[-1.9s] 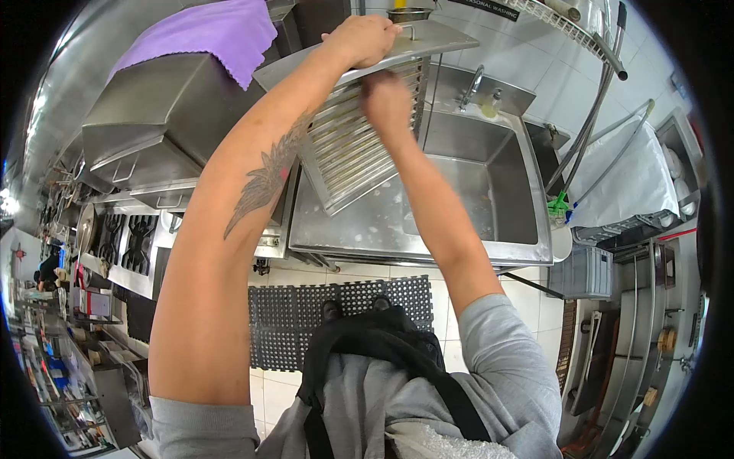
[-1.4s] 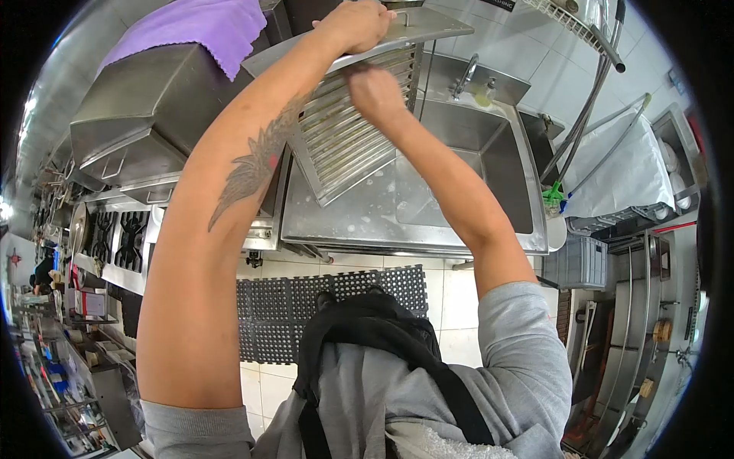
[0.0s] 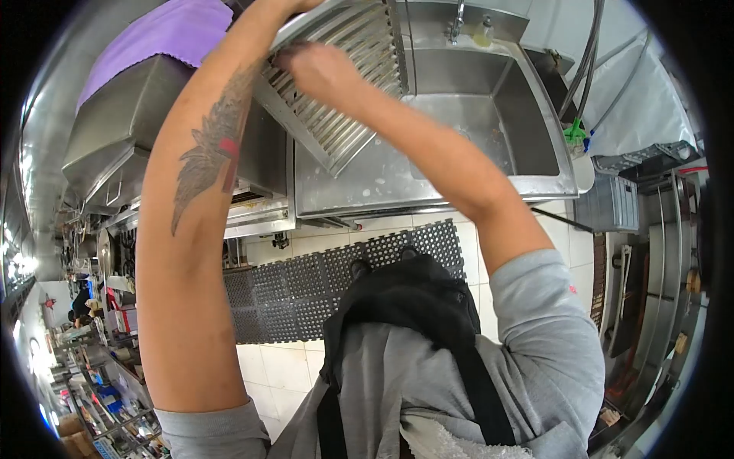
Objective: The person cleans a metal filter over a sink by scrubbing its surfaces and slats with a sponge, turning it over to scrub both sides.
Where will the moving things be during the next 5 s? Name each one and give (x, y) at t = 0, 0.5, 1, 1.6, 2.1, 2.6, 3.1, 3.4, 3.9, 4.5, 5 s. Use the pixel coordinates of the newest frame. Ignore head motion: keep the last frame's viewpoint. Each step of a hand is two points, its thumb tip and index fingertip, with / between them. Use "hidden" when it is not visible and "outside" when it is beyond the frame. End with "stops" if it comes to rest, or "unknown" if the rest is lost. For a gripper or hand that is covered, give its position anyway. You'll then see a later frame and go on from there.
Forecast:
slatted stainless steel filter with handle: (333, 73) (341, 71) (337, 68) (341, 68) (339, 55) (329, 57) (339, 43) (351, 32) (363, 31) (364, 36) (368, 36)
yellow sponge with dark scouring side: (282, 56) (279, 57) (278, 58) (307, 38) (404, 100) (381, 35) outside (380, 0) (378, 2) (379, 0) outside
right hand: (295, 69)/(297, 71) (290, 69)/(278, 67) (282, 77)/(267, 71) (315, 52)/(317, 53) (411, 91)/(413, 91) (371, 32)/(377, 39) (383, 7)/(379, 3) (379, 10)/(379, 8) (373, 13)/(375, 10) (375, 9)/(377, 10) (382, 11)/(383, 11)

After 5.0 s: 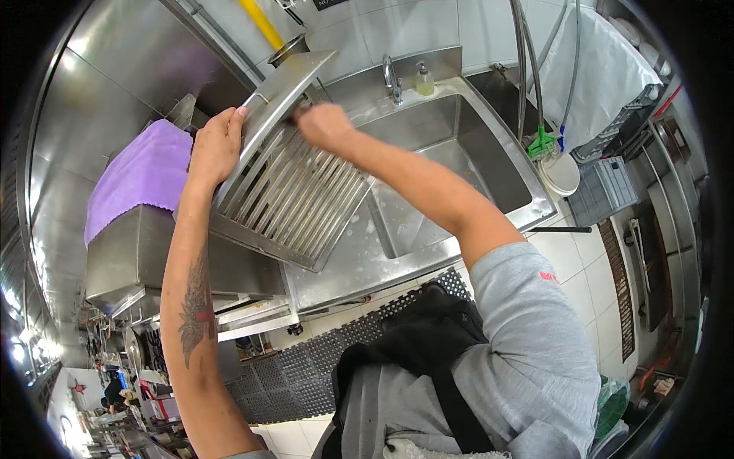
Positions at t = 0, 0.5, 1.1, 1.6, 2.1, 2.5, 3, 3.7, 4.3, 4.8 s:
slatted stainless steel filter with handle: (287, 173) (281, 184) (292, 164) (278, 155) (258, 195) (259, 238) (257, 235) (260, 223) (262, 226) (264, 229)
yellow sponge with dark scouring side: (302, 110) (312, 114) (333, 153) (374, 163) (406, 173) (280, 151) (264, 151) (254, 174) (228, 260) (242, 206)
left hand: (242, 107)/(236, 125) (245, 120)/(233, 152) (228, 161)/(219, 187) (216, 166)/(215, 184) (216, 165)/(213, 171) (216, 161)/(214, 167) stops
right hand: (303, 125)/(305, 122) (321, 123)/(314, 116) (338, 156)/(336, 153) (317, 162)/(319, 162) (395, 161)/(401, 158) (288, 156)/(286, 147) (262, 177)/(258, 174) (261, 186)/(254, 185) (245, 267)/(232, 268) (254, 214)/(240, 211)

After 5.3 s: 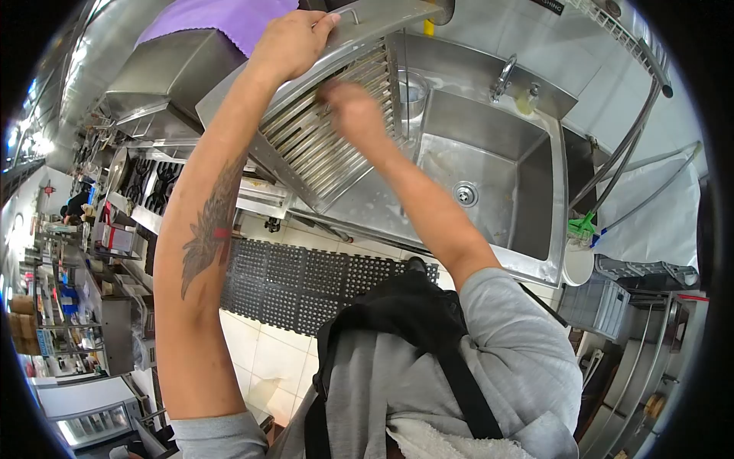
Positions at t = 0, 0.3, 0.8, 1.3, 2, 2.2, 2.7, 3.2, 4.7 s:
yellow sponge with dark scouring side: (326, 94) (319, 92) (326, 82) (324, 87) (357, 70) (363, 64) (339, 78) (345, 73) (370, 67)
left hand: (340, 18)/(327, 23) (325, 16)/(315, 23) (324, 15)/(316, 22) (334, 19)/(330, 20) (340, 20)/(332, 22) (332, 19)/(325, 24) (334, 16)/(322, 25) (333, 17)/(318, 28) (343, 17)/(326, 29)
right hand: (342, 99)/(334, 84) (336, 99)/(316, 90) (342, 87)/(326, 80) (347, 89)/(337, 79) (358, 83)/(346, 71) (369, 73)/(359, 61) (350, 86)/(340, 80) (359, 83)/(343, 75) (349, 93)/(344, 87)

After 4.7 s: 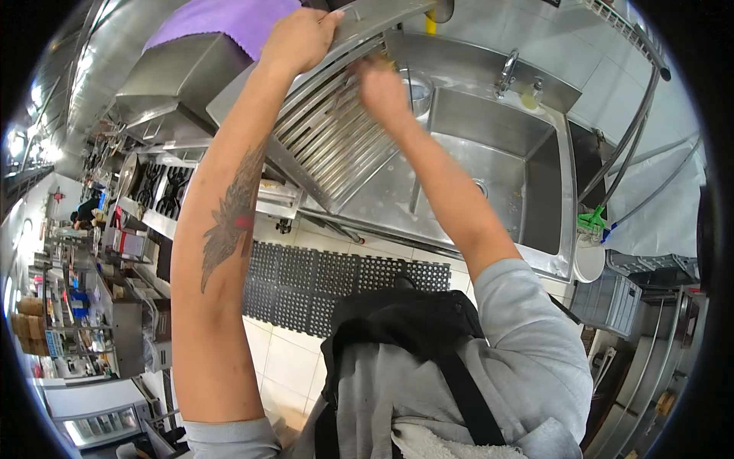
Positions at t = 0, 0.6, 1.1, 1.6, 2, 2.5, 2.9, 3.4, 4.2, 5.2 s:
slatted stainless steel filter with handle: (333, 110) (330, 115) (330, 120) (329, 124) (330, 126) (333, 121) (333, 110) (338, 112) (339, 113) (333, 115)
yellow sponge with dark scouring side: (374, 64) (316, 98) (297, 111) (299, 108) (291, 119) (299, 114) (438, 129) (426, 159) (435, 171) (407, 68)
right hand: (355, 90)/(350, 85) (308, 125)/(305, 122) (310, 129)/(290, 124) (314, 128)/(291, 124) (308, 134)/(281, 129) (304, 134)/(285, 128) (448, 123)/(448, 117) (437, 167)/(435, 150) (448, 156)/(414, 147) (408, 65)/(417, 59)

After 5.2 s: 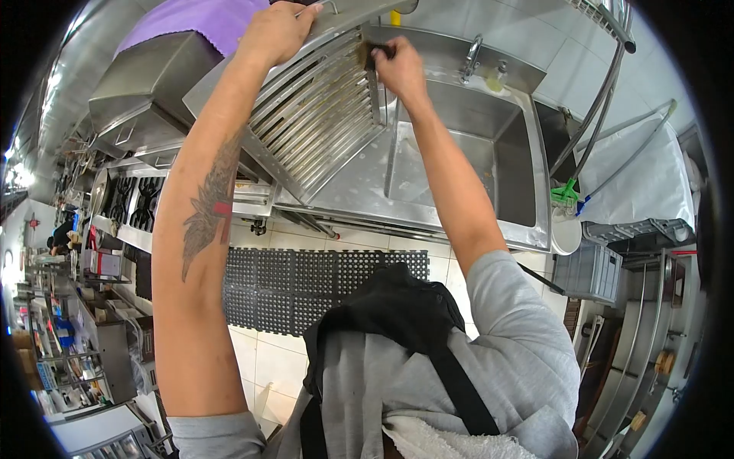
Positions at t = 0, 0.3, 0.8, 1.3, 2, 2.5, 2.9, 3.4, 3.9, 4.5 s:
slatted stainless steel filter with handle: (307, 101) (305, 100) (309, 99) (311, 94) (328, 85) (336, 80) (313, 94) stops
yellow sponge with dark scouring side: (376, 54) (311, 75) (347, 51) (332, 60) (358, 45) (267, 112) (303, 80) (345, 54) (298, 90) (368, 128)
left hand: (320, 10)/(300, 17) (322, 9)/(302, 17) (321, 8)/(308, 17) (321, 8)/(303, 19) (331, 7)/(310, 20) (323, 5)/(303, 17) (315, 10)/(298, 21) (330, 9)/(313, 28) (329, 13)/(306, 27) (321, 6)/(306, 21)
right hand: (377, 51)/(385, 46) (311, 86)/(307, 81) (350, 65)/(341, 52) (333, 72)/(323, 54) (351, 63)/(344, 51) (277, 130)/(262, 117) (308, 93)/(302, 85) (337, 69)/(331, 56) (308, 97)/(305, 91) (373, 133)/(384, 118)

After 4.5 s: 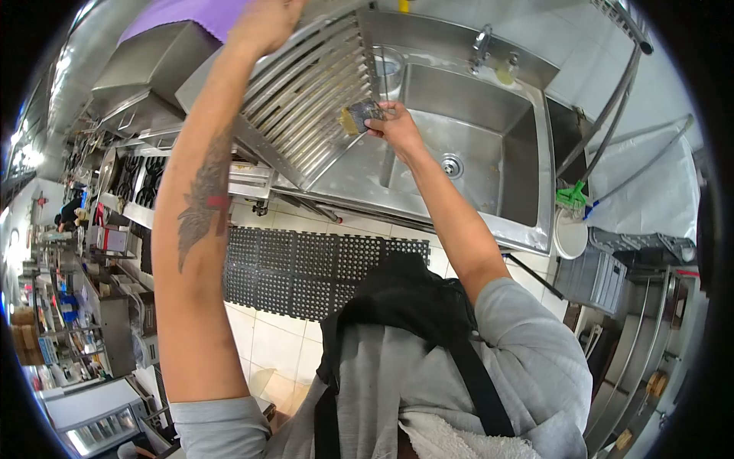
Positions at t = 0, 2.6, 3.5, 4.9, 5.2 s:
slatted stainless steel filter with handle: (300, 85) (302, 97) (287, 93) (296, 93) (305, 87)
yellow sponge with dark scouring side: (361, 116) (380, 167) (402, 156) (369, 51) (300, 73)
right hand: (366, 120)/(379, 106) (385, 161)/(387, 154) (400, 156)/(402, 157) (360, 56)/(363, 48) (309, 79)/(301, 69)

